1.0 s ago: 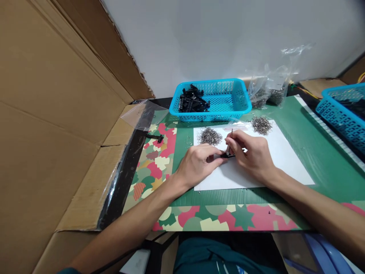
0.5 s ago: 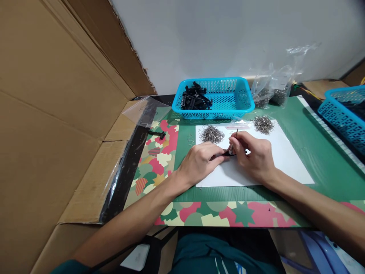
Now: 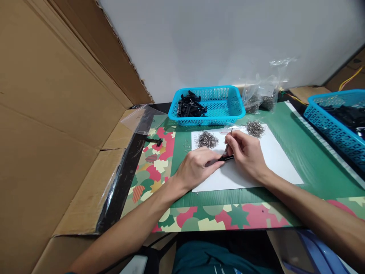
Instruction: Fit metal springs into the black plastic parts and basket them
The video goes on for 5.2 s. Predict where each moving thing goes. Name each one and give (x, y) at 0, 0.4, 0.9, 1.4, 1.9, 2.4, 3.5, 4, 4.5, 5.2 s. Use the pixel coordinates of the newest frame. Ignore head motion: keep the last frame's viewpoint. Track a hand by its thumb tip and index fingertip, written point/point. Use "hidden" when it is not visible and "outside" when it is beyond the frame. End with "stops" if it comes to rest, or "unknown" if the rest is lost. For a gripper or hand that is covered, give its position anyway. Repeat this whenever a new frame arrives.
black plastic part: (224, 158) (223, 159) (222, 158) (225, 149) (216, 136) (208, 136) (209, 135) (210, 135) (211, 137) (213, 138)
thin metal pick tool: (230, 140) (227, 143) (226, 146) (251, 124) hidden hidden hidden hidden hidden hidden
left hand: (223, 163)/(222, 161) (223, 163)/(222, 162) (223, 163)/(219, 167) (218, 155)/(218, 149) (205, 142)/(204, 140) (204, 141)/(203, 138) (204, 141)/(211, 144) (205, 143)/(213, 145) (208, 145)/(214, 146) (209, 148)/(216, 148)
right hand: (226, 139)/(228, 148) (224, 141)/(227, 150) (224, 147)/(225, 153) (253, 117)/(249, 132) (239, 125)/(237, 131) (230, 145)/(229, 148) (225, 138)/(225, 141) (225, 139)/(226, 142) (233, 143)/(233, 146) (230, 146)/(230, 148)

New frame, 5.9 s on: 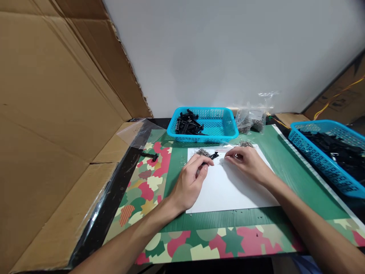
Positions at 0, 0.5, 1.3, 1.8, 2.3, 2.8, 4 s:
right hand: (229, 156)/(227, 160) (246, 150)/(243, 152) (247, 149)/(247, 151) (248, 147)/(247, 149) (251, 147)/(251, 149) (246, 142)/(247, 144) (233, 149)/(235, 151)

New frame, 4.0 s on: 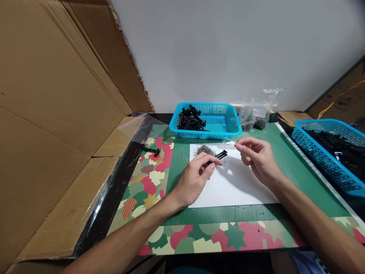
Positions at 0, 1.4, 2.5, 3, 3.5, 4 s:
black plastic part: (218, 156) (221, 170) stops
small metal spring: (235, 145) (225, 162) (225, 165) (224, 165) hidden hidden
left hand: (216, 163)/(223, 164) (226, 181)/(223, 171) (227, 184)/(225, 172) (226, 183)/(224, 173) (226, 183)/(224, 173) (224, 181)/(225, 168)
right hand: (236, 146)/(237, 148) (225, 162)/(227, 166) (228, 167)/(230, 170) (225, 165)/(231, 174) (229, 160)/(226, 160) (226, 152)/(231, 151)

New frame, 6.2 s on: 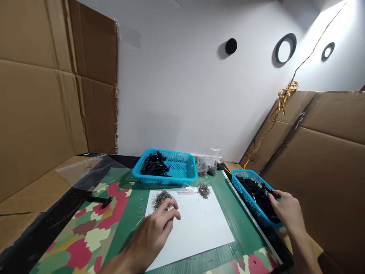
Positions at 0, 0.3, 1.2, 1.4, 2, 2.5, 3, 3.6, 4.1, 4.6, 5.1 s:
black plastic part: (273, 193) (285, 203) hidden hidden hidden hidden hidden hidden hidden hidden hidden
black plastic part: hidden hidden hidden hidden (188, 219) (169, 223) (167, 211) (174, 213) (171, 210) (173, 211) (189, 214)
left hand: (170, 217)/(178, 222) (168, 209)/(174, 213) (163, 166)/(161, 160) (166, 159)/(163, 157) (189, 209)/(183, 210) (178, 197)/(174, 213) (181, 203)/(180, 208) (185, 214)/(182, 219) (182, 208)/(177, 218) (184, 209)/(178, 219) (187, 219)/(187, 233)
right hand: (271, 193)/(271, 193) (280, 201)/(279, 201) (214, 214)/(212, 215) (208, 213)/(207, 215) (191, 209)/(189, 214) (190, 207)/(189, 212) (195, 205)/(193, 207) (185, 210)/(188, 218) (186, 211)/(185, 210) (188, 216)/(182, 219) (192, 198)/(193, 201)

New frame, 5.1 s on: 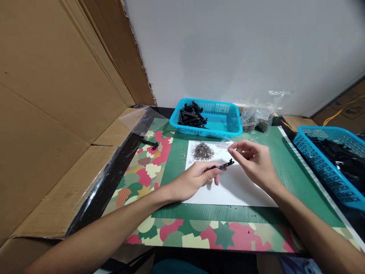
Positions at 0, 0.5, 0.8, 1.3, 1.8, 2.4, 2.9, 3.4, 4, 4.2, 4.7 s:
black plastic part: (224, 165) (217, 166) (219, 169) (220, 170) (220, 171) (220, 172) (223, 174) (224, 176) (224, 176) (223, 174) (221, 165)
small metal spring: (228, 148) (224, 160) (223, 161) (222, 162) hidden hidden hidden hidden hidden hidden hidden
left hand: (222, 170)/(222, 181) (219, 175)/(211, 179) (222, 180)/(213, 180) (225, 183)/(214, 178) (226, 183)/(213, 177) (226, 185)/(213, 179) (227, 189)/(212, 184) (227, 192)/(213, 186) (228, 190)/(213, 186) (227, 188)/(213, 186) (216, 170)/(212, 179)
right hand: (229, 150)/(230, 153) (224, 159)/(226, 163) (223, 160)/(225, 165) (225, 162)/(225, 166) (225, 163)/(224, 167) (223, 163)/(225, 168) (234, 145)/(227, 152) (233, 143)/(226, 152) (230, 148)/(231, 162) (231, 145)/(232, 160) (233, 148)/(231, 150)

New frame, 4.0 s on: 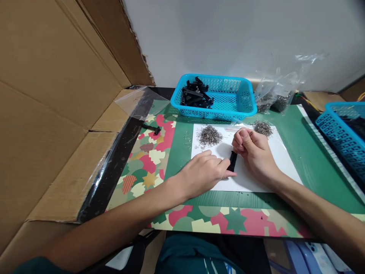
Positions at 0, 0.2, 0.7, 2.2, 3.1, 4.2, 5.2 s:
black plastic part: (232, 161) (230, 159) (230, 149) (222, 137) (226, 143) (226, 143) (228, 148)
left hand: (236, 176)/(220, 171) (236, 173)/(219, 170) (225, 154)/(220, 164) (225, 153)/(223, 148) (216, 155)/(217, 157) (214, 155)/(217, 159) (231, 160)/(220, 152)
right hand: (241, 129)/(241, 146) (244, 125)/(243, 143) (243, 130)/(240, 132) (230, 143)/(232, 145) (228, 157)/(227, 158) (232, 155)/(226, 158) (274, 121)/(249, 140)

